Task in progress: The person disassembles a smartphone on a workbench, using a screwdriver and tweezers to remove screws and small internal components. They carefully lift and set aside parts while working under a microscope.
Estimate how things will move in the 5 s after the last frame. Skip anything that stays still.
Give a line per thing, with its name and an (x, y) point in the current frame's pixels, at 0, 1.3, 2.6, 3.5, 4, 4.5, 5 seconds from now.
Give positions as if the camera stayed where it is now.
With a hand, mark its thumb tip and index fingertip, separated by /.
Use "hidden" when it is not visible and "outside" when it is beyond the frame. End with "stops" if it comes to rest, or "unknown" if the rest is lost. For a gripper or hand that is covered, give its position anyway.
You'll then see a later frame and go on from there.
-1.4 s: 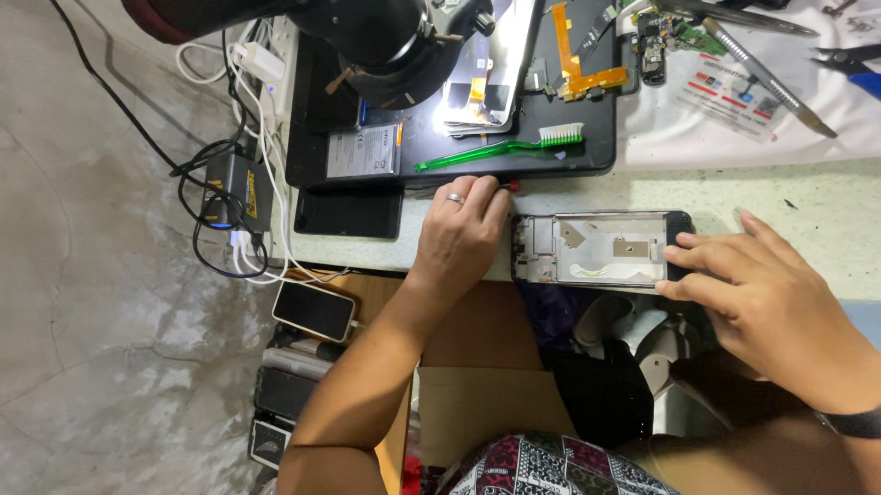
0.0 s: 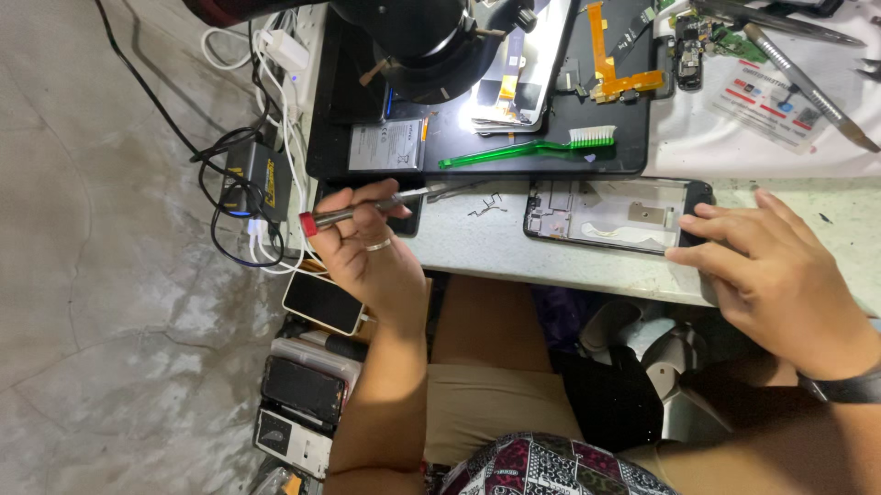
red-capped precision screwdriver: (374, 205) (604, 239) (563, 197) (385, 191) (644, 264) (659, 249) (688, 239)
left hand: (357, 211)/(343, 190) (604, 257)/(627, 245) (576, 206)/(550, 169) (362, 200)/(374, 183) (636, 257)/(669, 246) (658, 263)/(673, 245) (672, 259)/(700, 242)
right hand: (713, 266)/(679, 252) (691, 276)/(663, 260) (689, 270)/(676, 248) (699, 273)/(671, 245) (692, 278)/(671, 247) (694, 269)/(692, 252) (802, 200)/(804, 180)

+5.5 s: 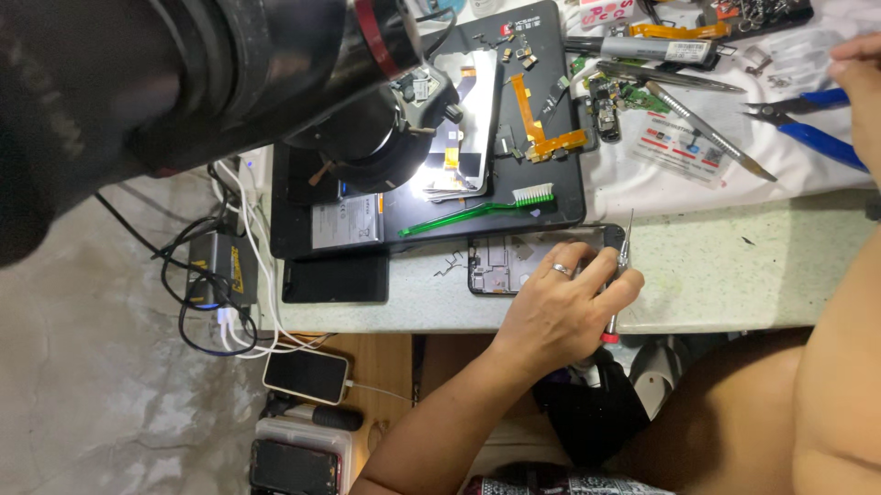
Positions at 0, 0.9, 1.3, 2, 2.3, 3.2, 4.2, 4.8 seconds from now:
opened smartphone frame: (544, 258) (544, 258) (544, 258) (544, 258) (544, 258) (544, 258) (544, 258) (548, 294)
red-capped precision screwdriver: (621, 272) (616, 271) (619, 275) (603, 270) (544, 261) (503, 262) (496, 270) (503, 274)
left hand: (606, 298)/(630, 275) (606, 294)/(625, 270) (611, 299)/(630, 279) (615, 295)/(616, 268) (574, 275)/(559, 252) (519, 265)/(518, 244) (513, 275)/(459, 240) (524, 274)/(466, 248)

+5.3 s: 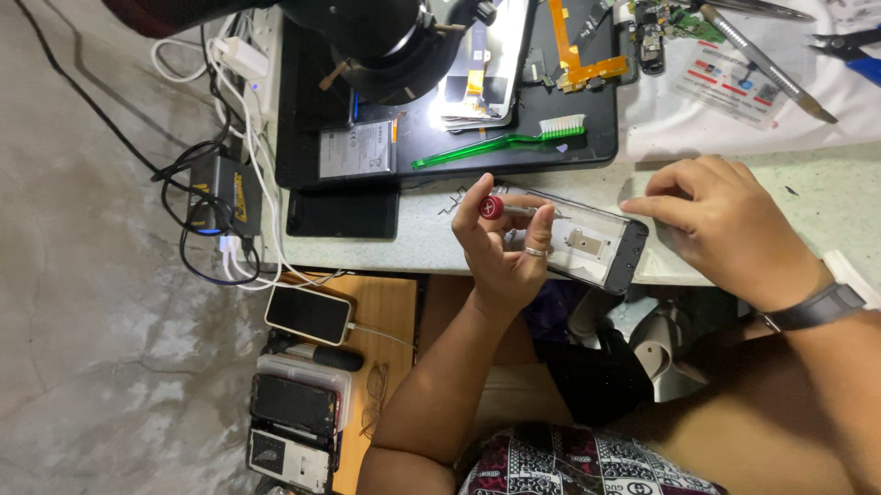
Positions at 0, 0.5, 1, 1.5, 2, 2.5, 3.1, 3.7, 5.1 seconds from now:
opened smartphone frame: (570, 237) (570, 237) (561, 224) (564, 205) stops
red-capped precision screwdriver: (520, 212) (511, 208) (508, 204) (505, 198) (489, 199) (492, 204) (494, 206) (515, 202) (523, 194)
left hand: (547, 212)/(489, 180) (539, 208)/(480, 175) (532, 208)/(461, 173) (529, 206)/(474, 177) (509, 204)/(438, 187) (510, 210)/(436, 194) (516, 211)/(444, 195) (537, 209)/(480, 187) (544, 204)/(495, 182)
right hand: (661, 224)/(630, 206) (656, 226)/(661, 217) (617, 279)/(609, 238) (607, 243)/(608, 201) (584, 222)/(581, 203) (562, 214)/(568, 210) outside/(873, 8) (612, 221)/(603, 208) (598, 212)/(597, 202)

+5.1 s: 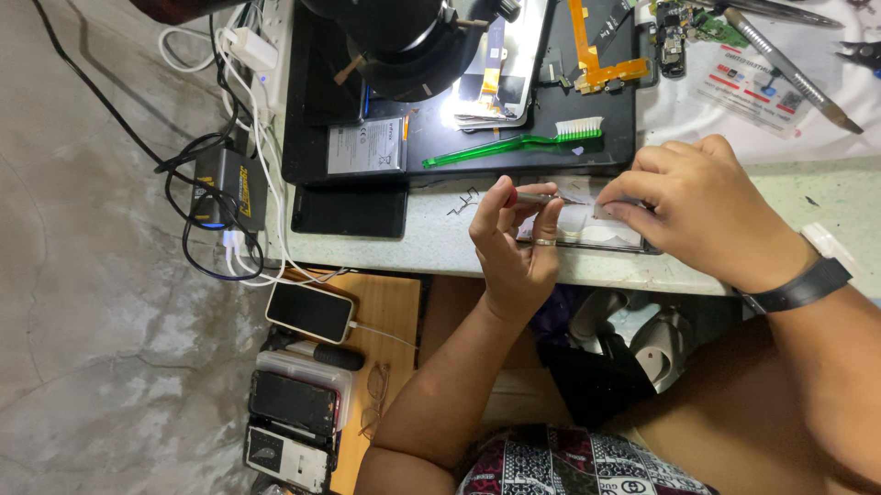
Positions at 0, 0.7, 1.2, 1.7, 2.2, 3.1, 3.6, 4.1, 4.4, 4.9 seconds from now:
red-capped precision screwdriver: (537, 198) (535, 208) (531, 210) (528, 221) (536, 213) (657, 285) (664, 286) stops
left hand: (557, 209)/(509, 185) (560, 213)/(511, 188) (553, 216)/(498, 192) (550, 224)/(484, 210) (555, 225)/(502, 211) (637, 292)/(663, 253) stops
right hand: (612, 218)/(611, 208) (613, 229)/(612, 214) (596, 233)/(598, 220) (608, 190)/(612, 190) (678, 167)/(675, 168) (691, 211)/(692, 210) (685, 228)/(687, 214) (679, 228)/(681, 220) (682, 232)/(678, 220) (691, 235)/(676, 218)

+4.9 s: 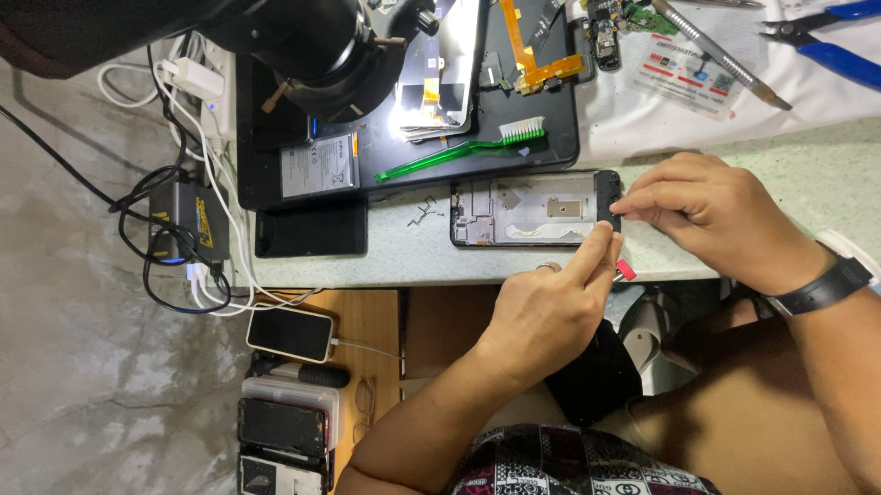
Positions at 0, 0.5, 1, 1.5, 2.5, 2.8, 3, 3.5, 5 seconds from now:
red-capped precision screwdriver: (615, 276) (615, 276) (614, 277) (614, 277) (608, 281) (544, 205) (557, 186) (606, 182) hidden
left hand: (594, 282)/(613, 238) (592, 283)/(612, 237) (593, 282)/(612, 239) (590, 283)/(612, 238) (588, 293)/(612, 247) (555, 221)/(561, 213) (582, 196)/(579, 181) (617, 188)/(617, 139) (655, 196)/(658, 165)
right hand: (639, 220)/(622, 205) (636, 218)/(625, 207) (648, 228)/(624, 209) (652, 229)/(623, 215) (620, 231)/(615, 195) (605, 243)/(615, 200) (603, 240)/(615, 197) (605, 244)/(614, 201) (620, 239)/(623, 210)

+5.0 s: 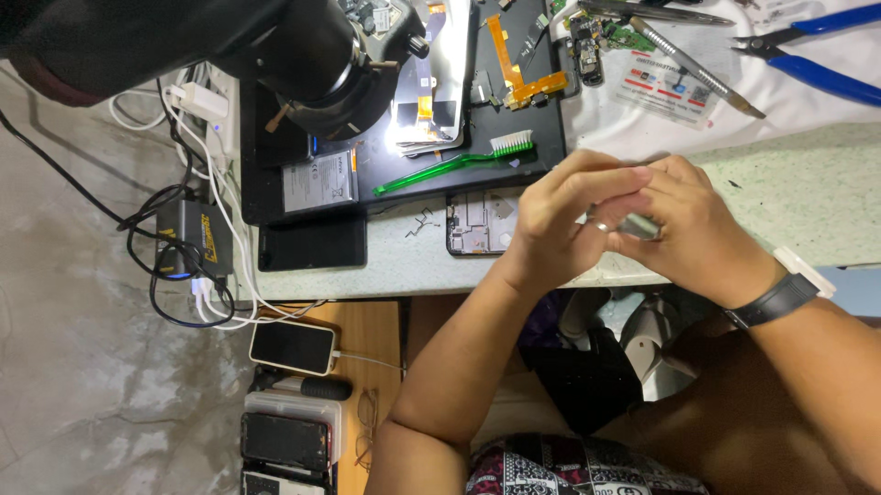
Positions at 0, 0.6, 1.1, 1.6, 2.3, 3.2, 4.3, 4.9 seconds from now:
left hand: (642, 202)/(642, 172) (624, 211)/(653, 187) (619, 217)/(668, 183) (650, 219)/(711, 187) (639, 210)/(665, 175) (627, 220)/(685, 186) (511, 198)/(482, 178) (508, 196)/(477, 178)
right hand: (612, 243)/(614, 216) (609, 239)/(610, 187) (617, 236)/(612, 178) (635, 228)/(608, 186) (619, 237)/(617, 192) (624, 238)/(612, 184) (602, 242)/(610, 209) (602, 241)/(610, 208)

